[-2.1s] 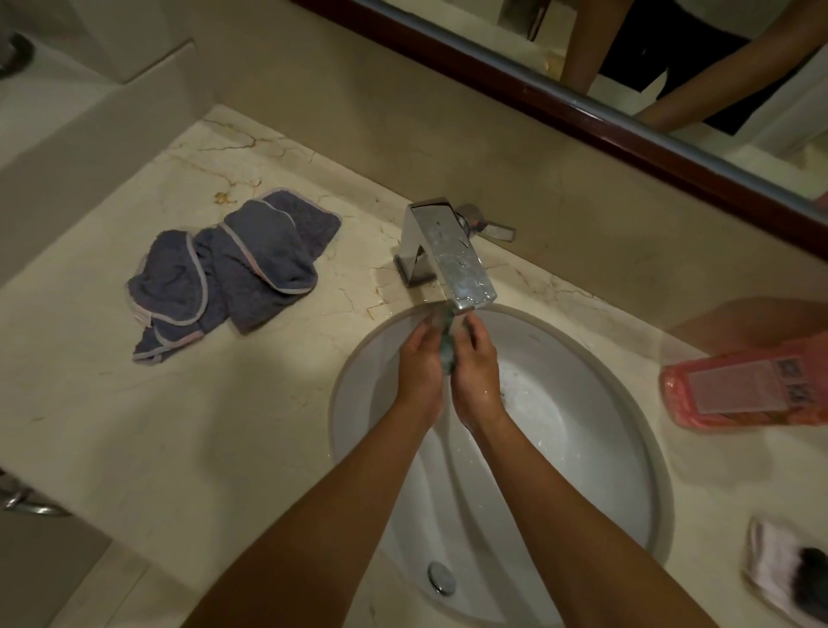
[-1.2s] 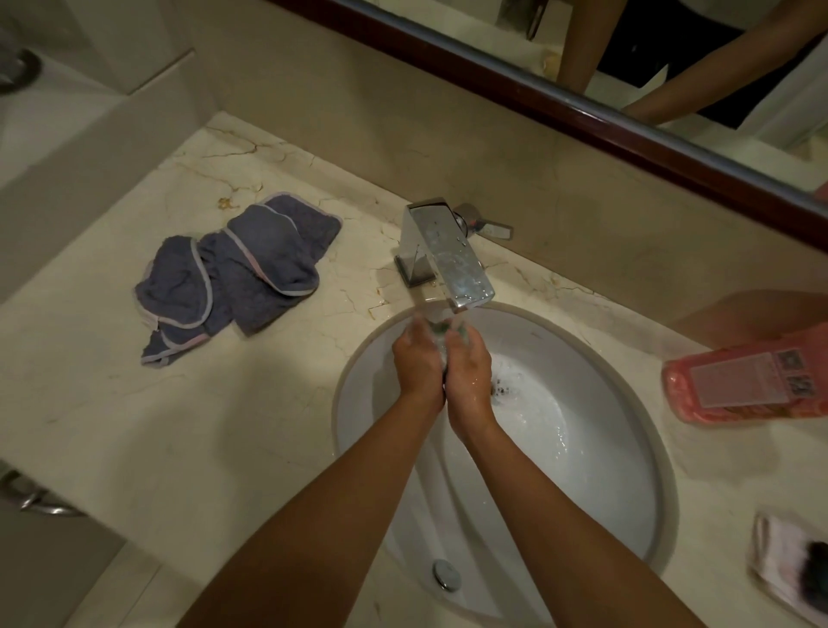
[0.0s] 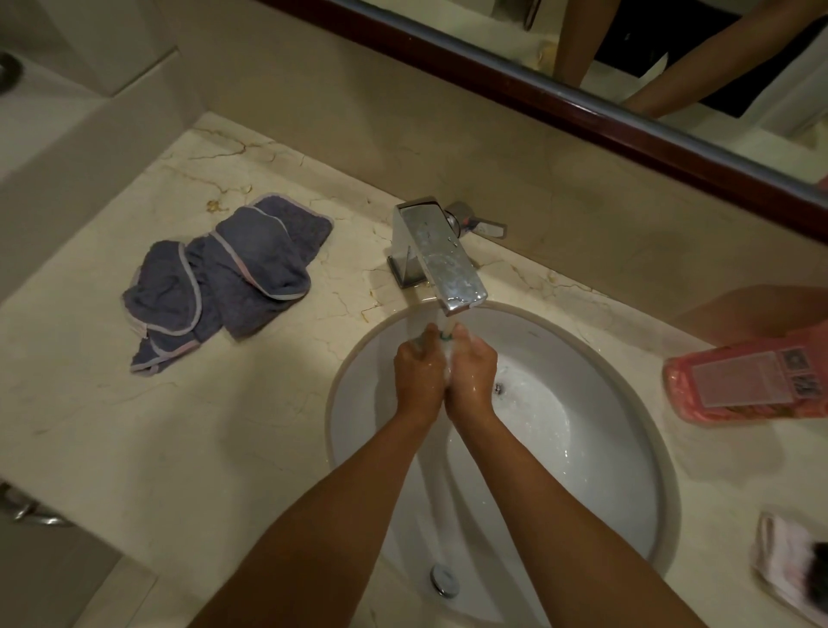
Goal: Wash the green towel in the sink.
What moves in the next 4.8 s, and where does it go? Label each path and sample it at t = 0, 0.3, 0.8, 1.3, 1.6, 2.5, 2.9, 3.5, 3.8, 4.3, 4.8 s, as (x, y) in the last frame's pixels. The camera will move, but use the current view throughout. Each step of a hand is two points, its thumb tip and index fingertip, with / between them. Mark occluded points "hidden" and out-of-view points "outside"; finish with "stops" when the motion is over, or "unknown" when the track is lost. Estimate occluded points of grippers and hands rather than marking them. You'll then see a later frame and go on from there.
green towel: (446, 339) (446, 356) (440, 349) (445, 355) (440, 347) (454, 359) (447, 371) (457, 352) (455, 351) (451, 365) (464, 366)
left hand: (428, 324)/(449, 353) (429, 329)/(444, 344) (424, 322)/(441, 339) (425, 330)/(432, 332) (438, 327)/(436, 328) (455, 323)/(458, 347) (421, 326)/(443, 343) (443, 340)/(455, 352) (421, 337)/(437, 345) (417, 319)/(432, 317) (426, 318)/(440, 319)
right hand: (451, 332)/(437, 345) (457, 325)/(442, 337) (444, 332)/(433, 341) (466, 320)/(438, 333) (454, 326)/(444, 321) (481, 319)/(466, 333) (441, 344)/(434, 346) (470, 333)/(455, 338) (489, 311)/(471, 321) (474, 330)/(461, 334) (496, 326)/(472, 333)

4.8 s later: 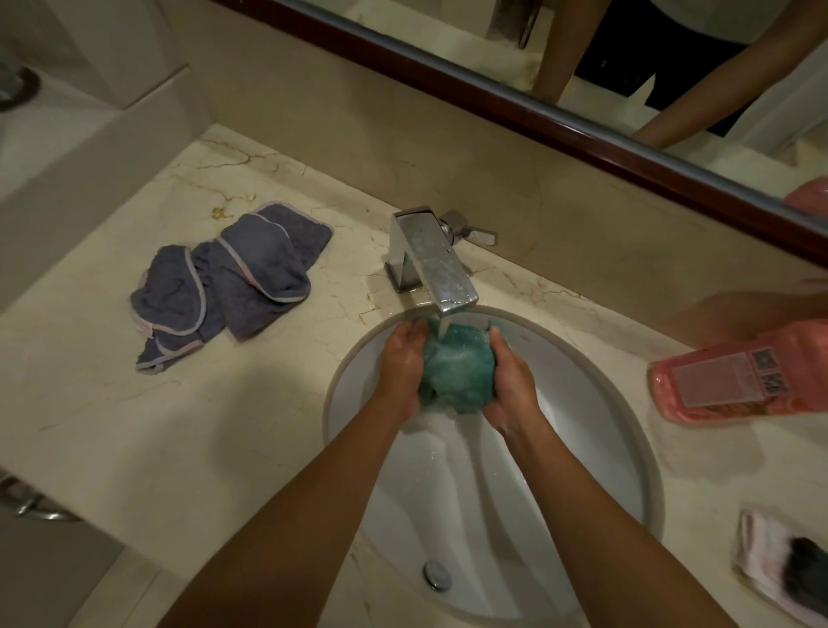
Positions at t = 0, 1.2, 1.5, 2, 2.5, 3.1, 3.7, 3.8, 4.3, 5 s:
green towel: (458, 368) (420, 360) (406, 369) (406, 370) (414, 378) (412, 348) (421, 338) (442, 336) (463, 357) (444, 375)
left hand: (421, 322)/(435, 323) (405, 347)/(403, 331) (384, 348)/(385, 335) (380, 350)/(382, 333) (395, 344)/(400, 337) (385, 339)/(393, 329) (402, 333)/(409, 324) (416, 326)/(426, 325) (439, 321)/(451, 333) (412, 320)/(436, 342)
right hand: (488, 329)/(466, 337) (446, 320)/(425, 325) (429, 330)/(422, 329) (447, 325)/(421, 326) (460, 316)/(441, 340) (485, 290)/(449, 293) (486, 292)/(459, 292) (494, 299)/(472, 298) (474, 327)/(460, 327) (452, 338)/(432, 348)

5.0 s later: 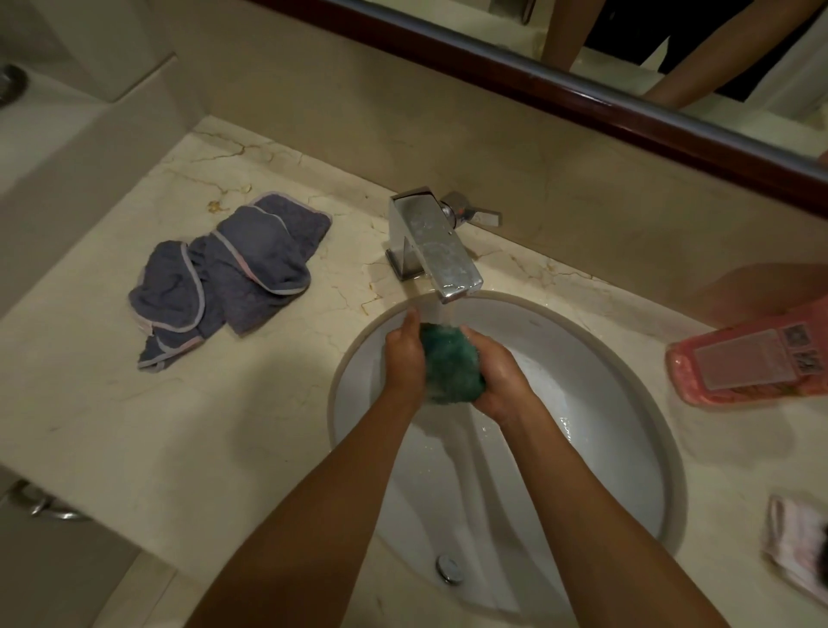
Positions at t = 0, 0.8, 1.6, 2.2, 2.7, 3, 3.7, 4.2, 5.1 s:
green towel: (450, 364) (475, 347) (467, 340) (445, 350) (444, 344) (446, 341) (459, 359) (465, 349) (473, 346)
left hand: (416, 308)/(441, 330) (431, 312)/(443, 326) (434, 321)/(445, 320) (419, 305)/(442, 318) (426, 321)/(443, 345) (424, 321)/(436, 321) (437, 319)/(450, 323) (434, 317)/(441, 327) (449, 325)/(453, 318)
right hand: (457, 325)/(437, 337) (511, 323)/(483, 319) (502, 324)/(473, 316) (449, 329)/(445, 324) (463, 324)/(449, 343) (467, 312)/(446, 312) (460, 323)/(444, 339) (480, 325)/(472, 323) (498, 320)/(476, 319)

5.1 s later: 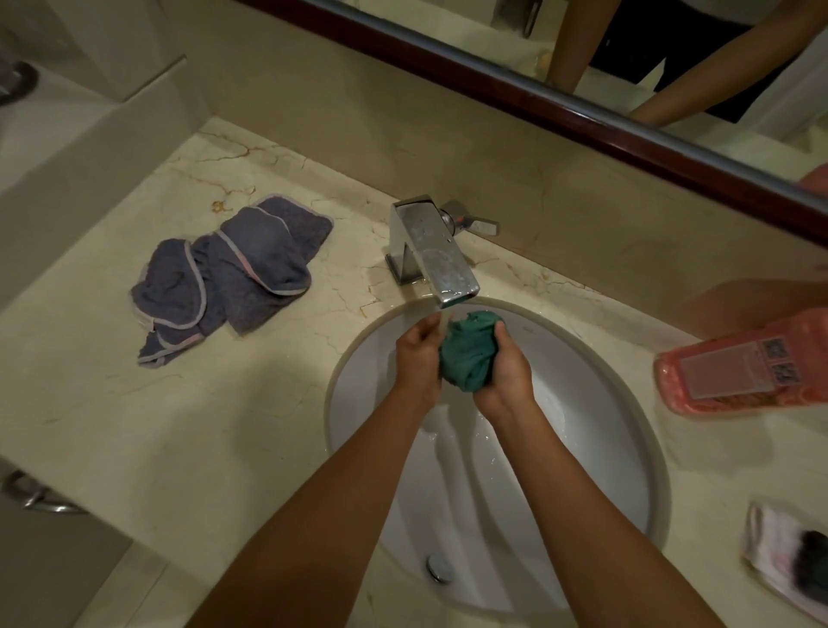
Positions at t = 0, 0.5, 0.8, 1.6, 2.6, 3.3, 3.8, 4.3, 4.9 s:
green towel: (468, 351) (463, 353) (458, 338) (452, 360) (426, 370) (443, 369) (459, 355) (451, 361) (431, 343)
left hand: (445, 330)/(449, 323) (435, 325)/(455, 331) (422, 325)/(446, 327) (415, 316)/(463, 326) (405, 329)/(424, 339) (415, 313)/(438, 329) (430, 321)/(443, 326) (440, 322)/(449, 333) (394, 313)/(433, 313)
right hand: (493, 326)/(472, 324) (488, 329)/(467, 325) (471, 318)/(460, 312) (482, 320)/(452, 330) (439, 313)/(429, 323) (453, 316)/(447, 331) (480, 321)/(471, 324) (452, 330)/(446, 332) (451, 323)/(446, 307)

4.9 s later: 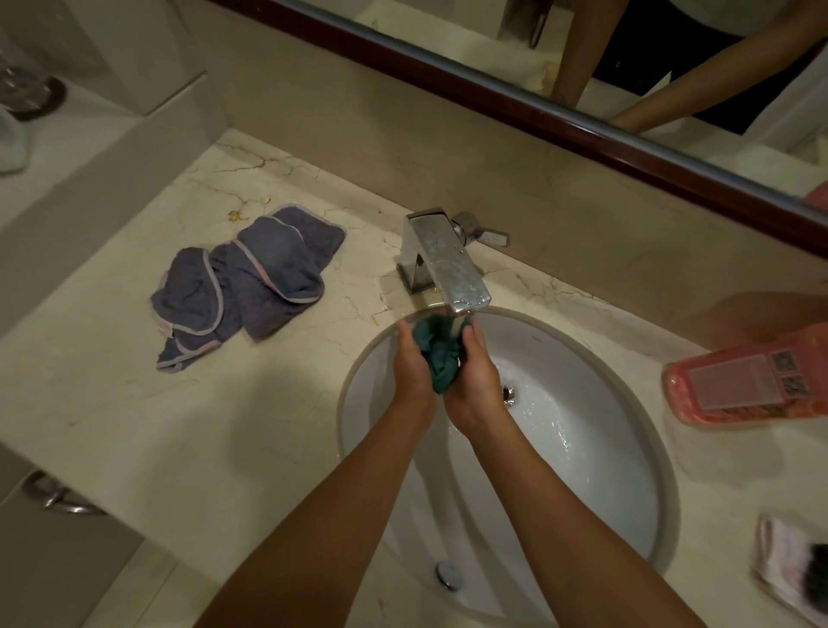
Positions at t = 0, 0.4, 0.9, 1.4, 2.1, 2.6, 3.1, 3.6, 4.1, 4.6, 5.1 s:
green towel: (441, 351) (443, 357) (454, 356) (452, 361) (456, 363) (454, 357) (458, 352) (456, 357) (457, 367) (456, 358) (460, 350)
left hand: (405, 321)/(443, 321) (428, 323)/(457, 327) (449, 333)/(462, 333) (433, 329)/(449, 335) (443, 329)/(458, 333) (445, 334)/(467, 352) (457, 326)/(470, 327) (440, 332)/(459, 338) (442, 329)/(459, 339) (448, 337)/(463, 332) (452, 337)/(454, 317)
right hand: (460, 331)/(456, 315) (448, 327)/(432, 336) (460, 330)/(430, 335) (471, 331)/(446, 329) (458, 336)/(443, 331) (456, 330)/(445, 343) (461, 317)/(439, 329) (476, 333)/(452, 325) (469, 337)/(443, 335) (460, 331)/(444, 333) (477, 325)/(443, 326)

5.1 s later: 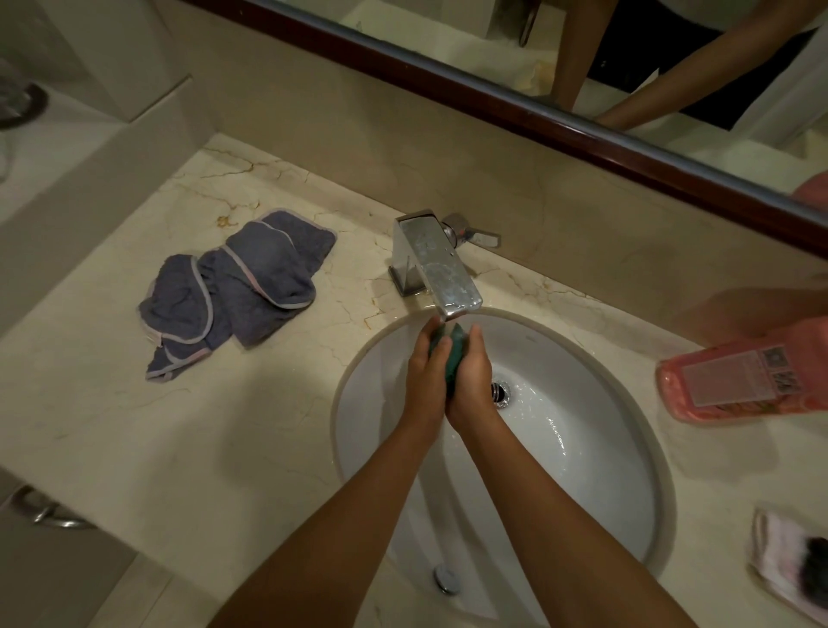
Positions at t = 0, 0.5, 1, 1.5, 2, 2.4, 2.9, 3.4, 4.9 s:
left hand: (445, 339)/(448, 319) (422, 322)/(442, 323) (442, 343)/(467, 340) (415, 321)/(424, 318) (429, 332)/(445, 339) (436, 322)/(449, 342) (415, 319)/(438, 337) (422, 325)/(446, 342) (438, 328)/(448, 327)
right hand: (470, 327)/(437, 329) (452, 343)/(440, 324) (473, 330)/(449, 338) (449, 339)/(446, 329) (454, 321)/(441, 322) (457, 327)/(443, 344) (463, 328)/(449, 326) (457, 327)/(445, 335) (449, 325)/(432, 326)

